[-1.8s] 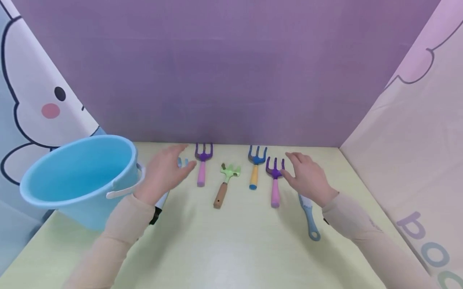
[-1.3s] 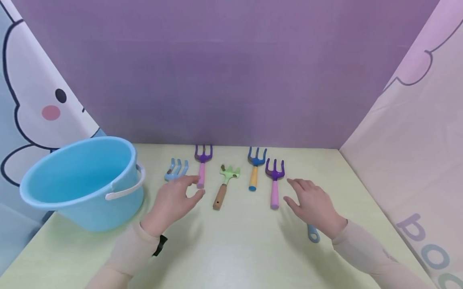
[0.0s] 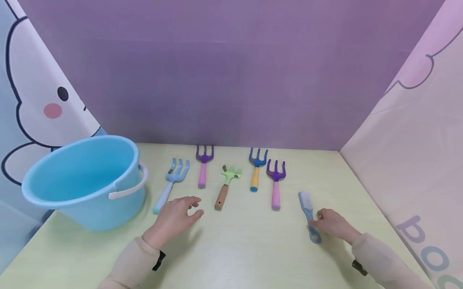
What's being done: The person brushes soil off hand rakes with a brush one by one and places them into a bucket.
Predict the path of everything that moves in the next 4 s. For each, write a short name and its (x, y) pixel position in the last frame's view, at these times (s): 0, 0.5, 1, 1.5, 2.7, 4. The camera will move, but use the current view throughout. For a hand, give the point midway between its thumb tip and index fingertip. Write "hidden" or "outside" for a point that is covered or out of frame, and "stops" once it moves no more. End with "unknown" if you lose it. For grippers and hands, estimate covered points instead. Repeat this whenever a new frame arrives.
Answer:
blue-gray scrub brush: (309, 216) (307, 213) (305, 213) (304, 212) (302, 208) (300, 205)
left hand: (200, 207) (199, 209) (199, 211) (198, 211) (196, 215) (195, 216)
right hand: (313, 222) (309, 222) (309, 217) (308, 219) (306, 218) (299, 216)

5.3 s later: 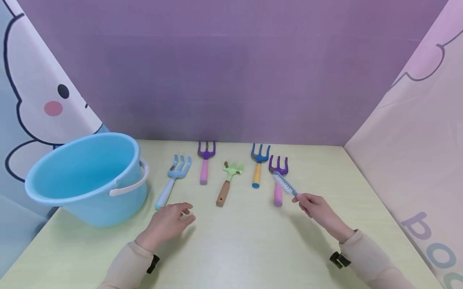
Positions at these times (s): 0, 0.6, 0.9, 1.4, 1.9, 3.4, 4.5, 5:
blue-gray scrub brush: (295, 193) (293, 194) (291, 195) (290, 195) (288, 196) (285, 197) stops
light blue hand rake: (174, 180) (174, 180) (174, 180) (174, 180) (173, 180) (171, 180) (181, 178) (196, 179)
left hand: (192, 212) (187, 208) (182, 200) (172, 187) (169, 189) (167, 188) (176, 185) (190, 188)
right hand: (295, 199) (292, 198) (291, 198) (290, 199) (289, 200) (285, 201) stops

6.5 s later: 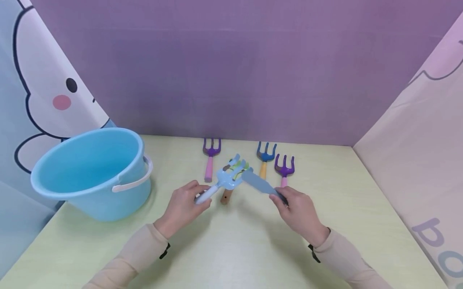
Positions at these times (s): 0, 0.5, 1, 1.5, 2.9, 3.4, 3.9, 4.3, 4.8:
blue-gray scrub brush: (269, 189) (260, 188) (255, 184) (251, 189) (254, 184) (250, 188) (258, 180) (250, 186) (248, 191)
light blue hand rake: (217, 186) (221, 188) (224, 189) (224, 188) (224, 191) stops
left hand: (208, 196) (210, 197) (215, 198) (214, 197) (215, 199) stops
right hand: (271, 197) (263, 194) (258, 190) (253, 195) (255, 190) (252, 193) (261, 187) (253, 193) (249, 197)

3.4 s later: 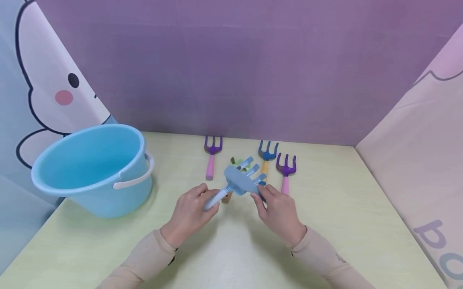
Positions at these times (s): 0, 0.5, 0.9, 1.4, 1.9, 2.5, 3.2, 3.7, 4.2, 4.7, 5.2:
blue-gray scrub brush: (252, 187) (259, 179) (252, 186) (249, 190) (252, 187) (257, 183) (265, 177) (269, 178) (272, 178) (271, 177) (261, 185)
light blue hand rake: (226, 191) (227, 191) (225, 193) (226, 193) (228, 194) (230, 195) (218, 185) (210, 177) (211, 177) (220, 182) (225, 184)
left hand: (216, 199) (217, 200) (216, 201) (218, 201) (217, 203) (218, 204) (210, 197) (205, 188) (208, 186) (216, 192) (220, 195)
right hand: (253, 192) (263, 187) (254, 192) (251, 196) (252, 193) (256, 190) (267, 185) (269, 185) (272, 186) (271, 185) (261, 189)

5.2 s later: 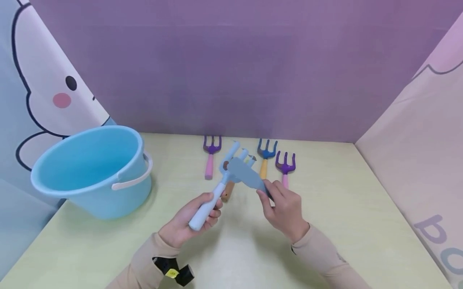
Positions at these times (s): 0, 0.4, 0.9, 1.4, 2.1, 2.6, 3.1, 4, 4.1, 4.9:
blue-gray scrub brush: (258, 183) (256, 183) (260, 183) (273, 181) (257, 180) (262, 179) stops
light blue hand rake: (223, 183) (224, 184) (212, 177) (214, 177) (229, 185) (229, 187) (231, 189) (234, 189) (234, 189) (229, 187)
left hand: (218, 194) (218, 195) (208, 189) (212, 188) (226, 198) (226, 199) (227, 202) (229, 202) (229, 202) (226, 198)
right hand: (259, 188) (259, 188) (265, 191) (275, 187) (258, 186) (264, 186) (261, 181) stops

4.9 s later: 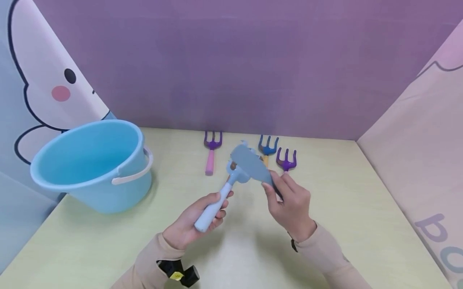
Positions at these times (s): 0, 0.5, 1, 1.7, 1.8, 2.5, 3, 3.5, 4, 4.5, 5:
blue-gray scrub brush: (262, 173) (254, 177) (253, 175) (255, 171) (255, 171) (261, 167) (268, 163) (279, 160) (271, 161) (261, 162) (259, 163)
light blue hand rake: (229, 184) (232, 187) (232, 187) (231, 186) (231, 187) (229, 186) (228, 185) (225, 184) (218, 183) (220, 180) (221, 179)
right hand: (264, 179) (256, 181) (256, 181) (257, 177) (256, 177) (261, 172) (268, 170) (278, 167) (270, 170) (258, 168) (257, 169)

